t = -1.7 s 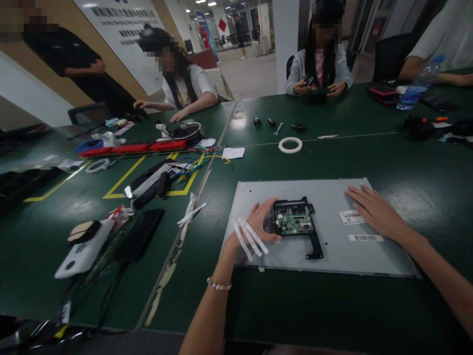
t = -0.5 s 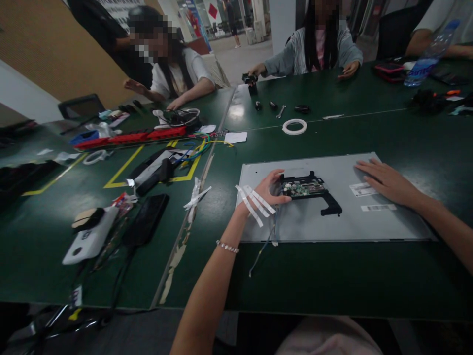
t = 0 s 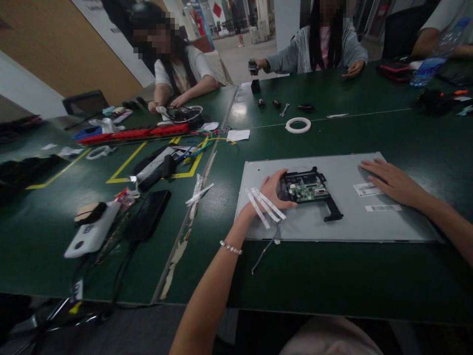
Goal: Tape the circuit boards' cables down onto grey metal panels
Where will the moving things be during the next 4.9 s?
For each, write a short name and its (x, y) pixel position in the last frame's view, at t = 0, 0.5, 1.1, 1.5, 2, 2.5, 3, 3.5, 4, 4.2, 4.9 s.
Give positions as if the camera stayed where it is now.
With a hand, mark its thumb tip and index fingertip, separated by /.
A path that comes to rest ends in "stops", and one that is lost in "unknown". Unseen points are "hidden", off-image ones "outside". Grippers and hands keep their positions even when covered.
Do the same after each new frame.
white tape strip: (271, 205) (265, 207) (272, 211) (274, 214) (270, 205) (272, 210) (275, 211) (276, 210) (277, 210) (277, 211) (279, 213)
white tape strip: (265, 205) (259, 208) (267, 210) (269, 214) (266, 207) (267, 209) (270, 210) (271, 209) (272, 210) (272, 211) (279, 215)
white tape strip: (257, 208) (249, 209) (257, 214) (259, 214) (257, 209) (258, 213) (260, 213) (262, 213) (263, 213) (263, 214) (269, 218)
left hand: (296, 207)/(288, 171) (285, 207)/(284, 179) (278, 205)/(284, 200) (282, 209)/(285, 198) (277, 196)/(284, 190) (292, 206)/(290, 176) (296, 207)/(290, 177) (297, 205)/(291, 180) (297, 206)/(292, 180) (297, 204)/(291, 177) (301, 201)/(301, 178)

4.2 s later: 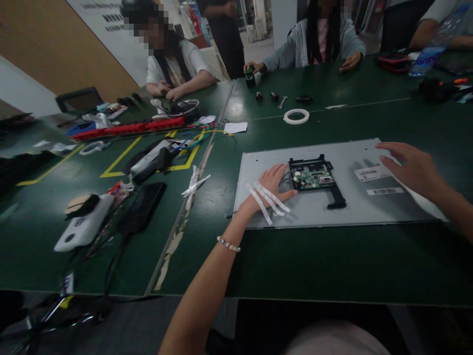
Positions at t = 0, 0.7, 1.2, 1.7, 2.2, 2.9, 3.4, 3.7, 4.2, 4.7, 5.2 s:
white tape strip: (274, 198) (273, 198) (324, 153) (321, 157) (323, 155) (322, 155) (323, 157) stops
white tape strip: (270, 200) (277, 204) (276, 205) (275, 203) (295, 179) (296, 179) (296, 180) (296, 179) (300, 171) (310, 174) (330, 188)
white tape strip: (260, 203) (267, 207) (267, 208) (266, 207) (286, 182) (288, 184) (287, 184) (287, 183) (291, 179) (293, 180) (278, 174)
left hand: (296, 192)/(289, 165) (300, 189)/(299, 166) (299, 189)/(303, 174) (300, 184)/(304, 170) (316, 161)/(318, 157) (315, 163)/(317, 159) (315, 165)/(316, 159) (315, 166)/(317, 159) (319, 150)/(318, 137) (319, 152)/(316, 137) (322, 170)/(331, 176)
right hand: (382, 160)/(376, 148) (294, 211)/(292, 204) (337, 159)/(332, 154) (336, 162)/(328, 160) (334, 163)/(327, 160) (332, 166)/(328, 155) (336, 168)/(332, 155) (341, 170)/(334, 156) (325, 187)/(318, 177) (334, 180)/(332, 176) (347, 182)/(341, 178)

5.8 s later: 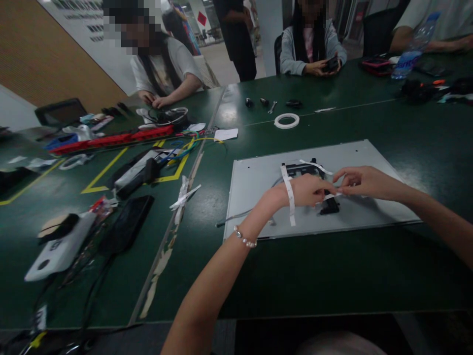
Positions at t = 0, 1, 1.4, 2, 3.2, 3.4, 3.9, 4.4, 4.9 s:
white tape strip: (330, 196) (331, 195) (333, 195) (332, 196) (341, 198) stops
white tape strip: (290, 194) (295, 199) (295, 199) (293, 199) (300, 179) (310, 176) (282, 186) (272, 186) (271, 184)
left hand: (320, 197)/(338, 199) (323, 208)/(337, 196) (322, 208)/(325, 207) (315, 210)/(306, 220) (278, 166)/(275, 169) (275, 188)/(270, 181) (266, 194)/(269, 190) (266, 194)/(269, 191) (264, 192)/(267, 183)
right hand: (340, 193)/(334, 186) (341, 193)/(337, 177) (345, 195)/(342, 191) (344, 188)/(352, 198) (323, 204)/(316, 200) (320, 204)/(312, 191) (290, 201)/(282, 201) (286, 197)/(277, 194) (284, 198)/(280, 197)

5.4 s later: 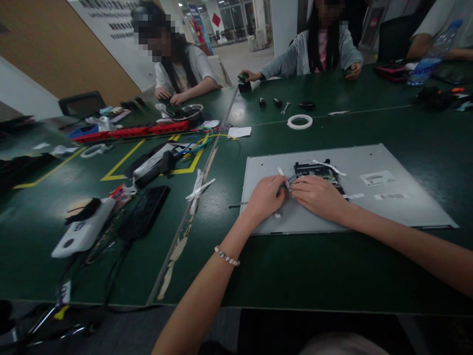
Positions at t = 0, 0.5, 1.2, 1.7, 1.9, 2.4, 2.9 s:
grey metal panel: (334, 188) (334, 188) (334, 188) (334, 188) (334, 188) (339, 188) (361, 182)
circuit board on black bracket with cables: (317, 175) (317, 175) (317, 175) (317, 175) (317, 175) (320, 179) (341, 172)
white tape strip: (330, 167) (330, 167) (330, 167) (330, 167) (330, 167) (332, 166) (355, 161)
white tape strip: (356, 196) (356, 196) (356, 196) (356, 196) (356, 196) (336, 200) (354, 193)
white tape strip: (285, 181) (286, 182) (288, 185) (288, 185) (288, 185) (290, 183) (311, 172)
left hand: (281, 190)/(289, 183) (281, 190)/(286, 178) (275, 182)/(279, 176) (261, 179)/(269, 174) (262, 178)/(270, 174) (265, 178)/(270, 174) (267, 178)/(271, 176)
right hand: (296, 197)/(292, 196) (294, 221)/(289, 199) (328, 238)/(310, 215) (344, 233)/(326, 200) (344, 232)/(326, 198) (346, 231)/(330, 194) (362, 221)/(350, 185)

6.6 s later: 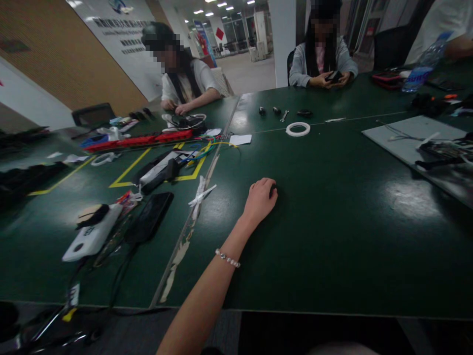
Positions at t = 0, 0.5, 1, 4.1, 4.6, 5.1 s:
circuit board on black bracket with cables: hidden hidden (411, 147) (328, 204) stops
white tape strip: (428, 140) (428, 140) hidden hidden (343, 146) (260, 223)
left hand: (275, 190)/(277, 186) (275, 190)/(277, 185) (275, 190)/(277, 185) (296, 208)/(303, 199) (296, 208)/(303, 198) (292, 213)/(300, 199)

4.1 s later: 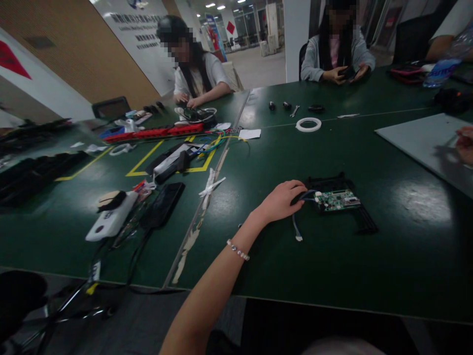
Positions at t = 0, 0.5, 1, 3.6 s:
white tape strip: hidden (356, 141) (269, 212) (275, 211)

